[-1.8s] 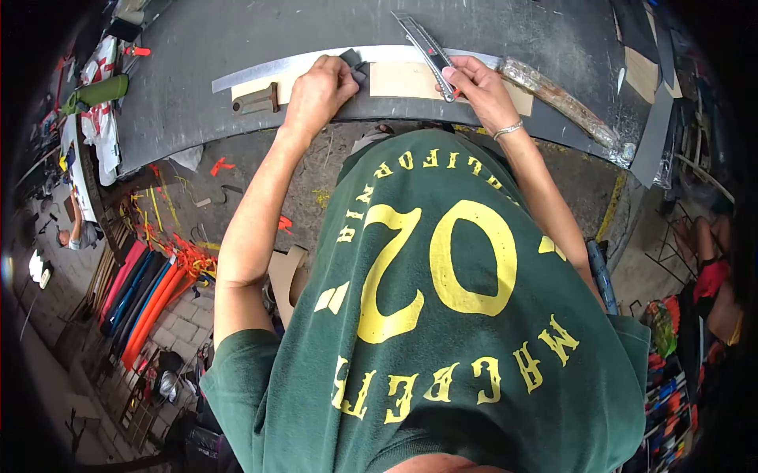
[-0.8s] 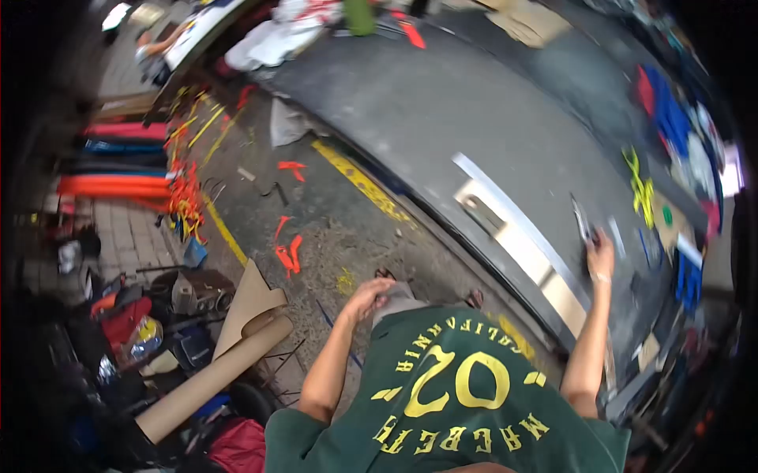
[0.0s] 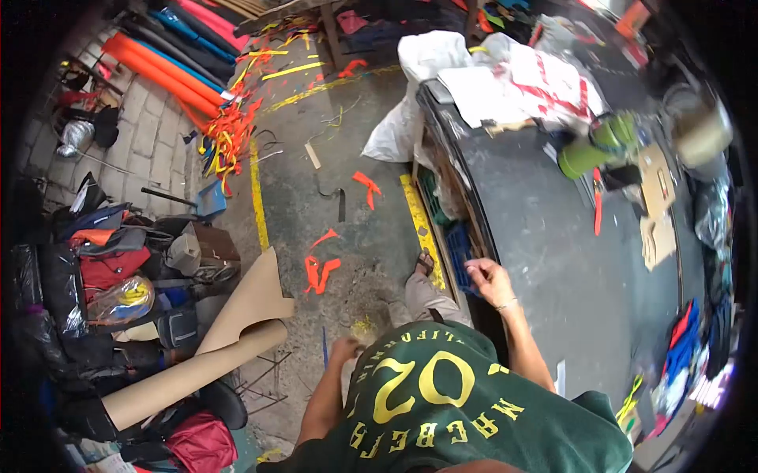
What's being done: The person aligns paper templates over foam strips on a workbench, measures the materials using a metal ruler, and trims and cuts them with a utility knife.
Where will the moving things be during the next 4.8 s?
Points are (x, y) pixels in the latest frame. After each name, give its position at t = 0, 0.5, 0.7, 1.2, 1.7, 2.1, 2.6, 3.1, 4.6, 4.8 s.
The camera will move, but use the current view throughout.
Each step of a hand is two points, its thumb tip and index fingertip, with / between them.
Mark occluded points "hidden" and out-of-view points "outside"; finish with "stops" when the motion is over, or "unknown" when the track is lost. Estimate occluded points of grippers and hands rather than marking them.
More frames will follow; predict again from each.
small rusty metal weight: (546, 404) (546, 404) (546, 404) (546, 404) (546, 404) (546, 404) (546, 404) (546, 404) (575, 379) (579, 384)
long rusty bar weight: outside outside outside outside outside outside outside outside (555, 460) (544, 471)
left hand: (362, 346)/(359, 348) (368, 155)/(371, 156) (405, 48)/(403, 64) (514, 191)/(520, 194) unknown
right hand: (472, 269)/(469, 265) (473, 167)/(470, 165) (497, 217)/(498, 214) (509, 360)/(513, 358) unknown

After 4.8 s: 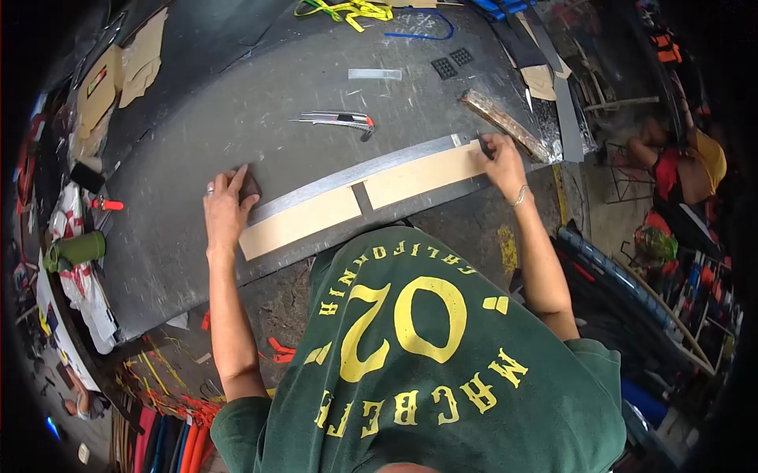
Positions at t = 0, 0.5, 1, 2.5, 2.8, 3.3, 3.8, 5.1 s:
tan paper template: (374, 189) (374, 189) (374, 189) (375, 95) stops
long metal ruler: (349, 175) (347, 176) (332, 113) hidden (257, 146) (257, 146) (257, 146) hidden
notched gray foam strip: hidden hidden hidden (369, 187) (369, 187) (368, 187) (373, 180) (576, 103)
left hand: (260, 196)/(248, 172) (312, 195)/(311, 176) (288, 132)/(286, 125) (299, 99)/(293, 78) (296, 169)/(291, 151) (294, 223)/(289, 197) (297, 228)/(286, 204) (575, 141)/(561, 129)
right hand: (477, 153)/(488, 138) (459, 171)/(488, 150) (462, 169)/(488, 152) (505, 102)/(518, 96) (471, 162)/(495, 150) (462, 171)/(488, 150) (461, 172)/(488, 151) (595, 40)/(590, 35)

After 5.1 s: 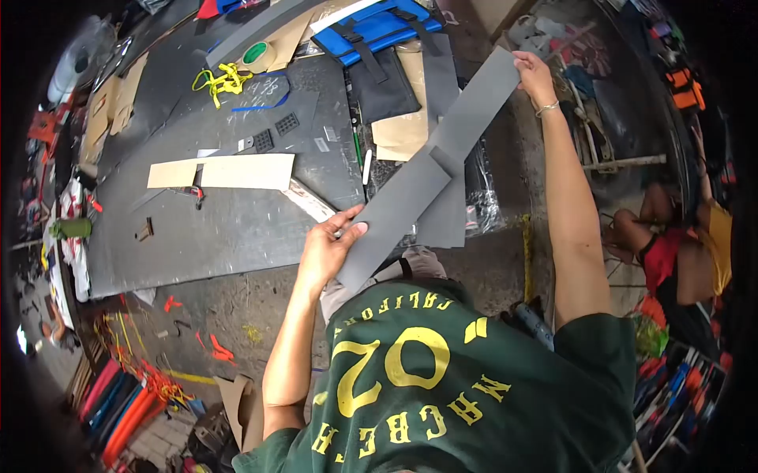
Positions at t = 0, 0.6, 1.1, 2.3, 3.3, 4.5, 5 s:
notched gray foam strip: (431, 163) (451, 162) (430, 138) (443, 143) (443, 143) (445, 137) (445, 136)
left hand: (363, 227)/(358, 208) (425, 242)/(412, 226) (438, 209)/(421, 208) (465, 227)/(429, 218) (459, 229)/(426, 221) (458, 226)/(427, 210) (459, 226)/(432, 211)
right hand: (514, 60)/(510, 54) (480, 53)/(475, 50) (433, 35)/(430, 35) (442, 122)/(431, 119) stops

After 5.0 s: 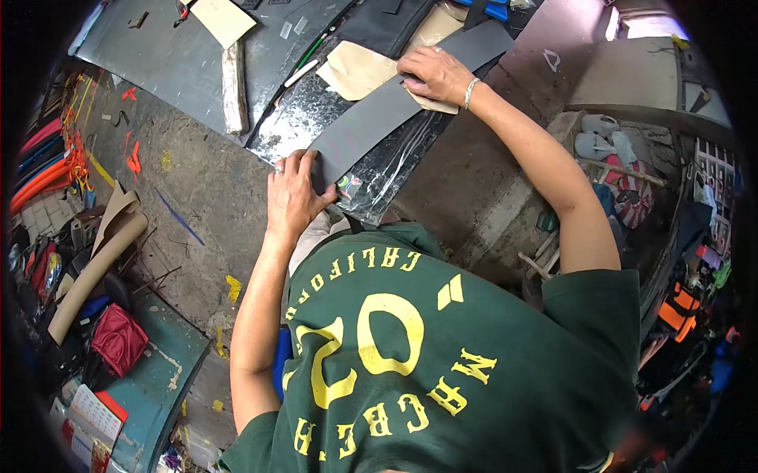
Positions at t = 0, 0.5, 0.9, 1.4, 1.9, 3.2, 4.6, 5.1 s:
left hand: (328, 188)/(312, 153) (328, 189)/(311, 153) (328, 190)/(311, 151) (327, 188)/(310, 151) (287, 189)/(273, 169) (140, 132)/(147, 128) outside outside
right hand: (409, 82)/(405, 71) (474, 68)/(445, 35) (480, 61)/(439, 35) (493, 49)/(455, 24) (475, 59)/(474, 19) (143, 60)/(146, 58) outside outside

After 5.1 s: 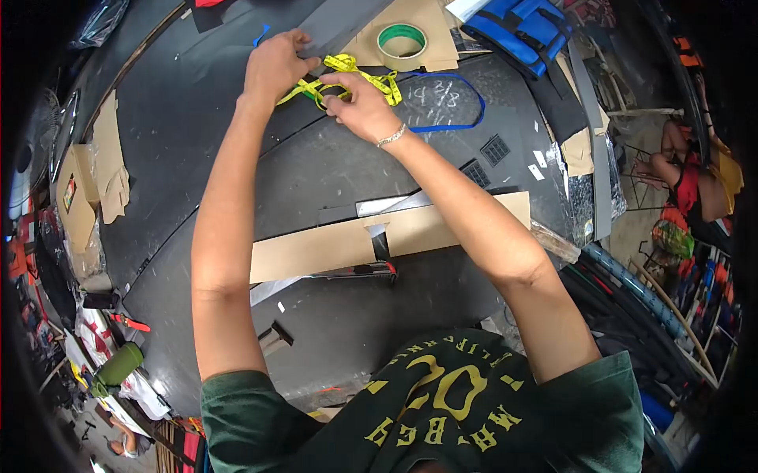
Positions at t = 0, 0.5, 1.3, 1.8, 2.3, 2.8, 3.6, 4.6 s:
plain gray foam strip: (338, 20) (353, 10) (363, 3) (265, 116) (312, 165) (313, 174) (312, 171) (301, 180)
left hand: (316, 58)/(305, 38) (311, 53)/(299, 31) (298, 38)/(289, 48) (194, 225)/(178, 217) (182, 276)/(179, 268) (191, 262)/(187, 255) (191, 263)/(187, 260) (235, 371)/(230, 363)
right hand: (325, 99)/(323, 80) (328, 43)/(321, 48) (316, 36)/(326, 41) (329, 13)/(341, 18) (421, 83)/(449, 77) (446, 127)/(457, 122) (541, 177)/(538, 171) (375, 295)/(366, 287)

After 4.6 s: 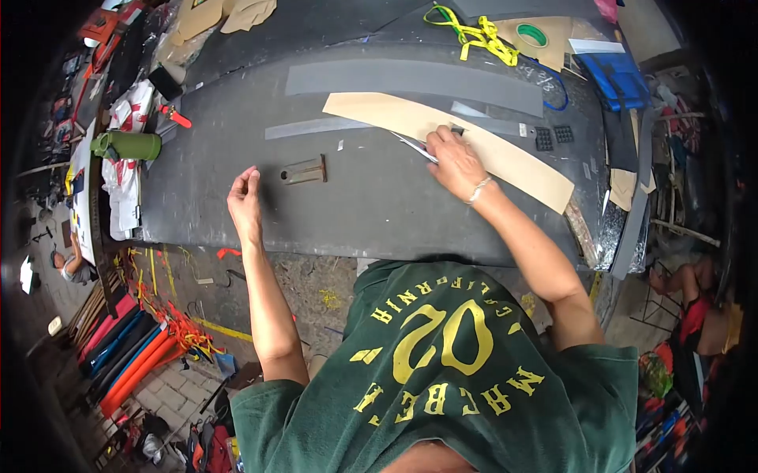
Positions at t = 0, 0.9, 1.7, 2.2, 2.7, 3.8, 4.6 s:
utility knife: (419, 148) (297, 85) (300, 91) (299, 87) hidden (591, 181) hidden
left hand: (255, 171)/(254, 168) (278, 86)/(279, 68) (277, 81)/(283, 71) (280, 72)/(285, 66) (288, 72)/(289, 66) (494, 105)/(494, 95) (533, 111)/(536, 99)
right hand: (434, 166)/(434, 150) (285, 90)/(303, 84) (283, 94)/(301, 90) (278, 87)/(302, 90) (280, 84)/(299, 94) (592, 187)/(588, 202) (551, 104)/(550, 110)

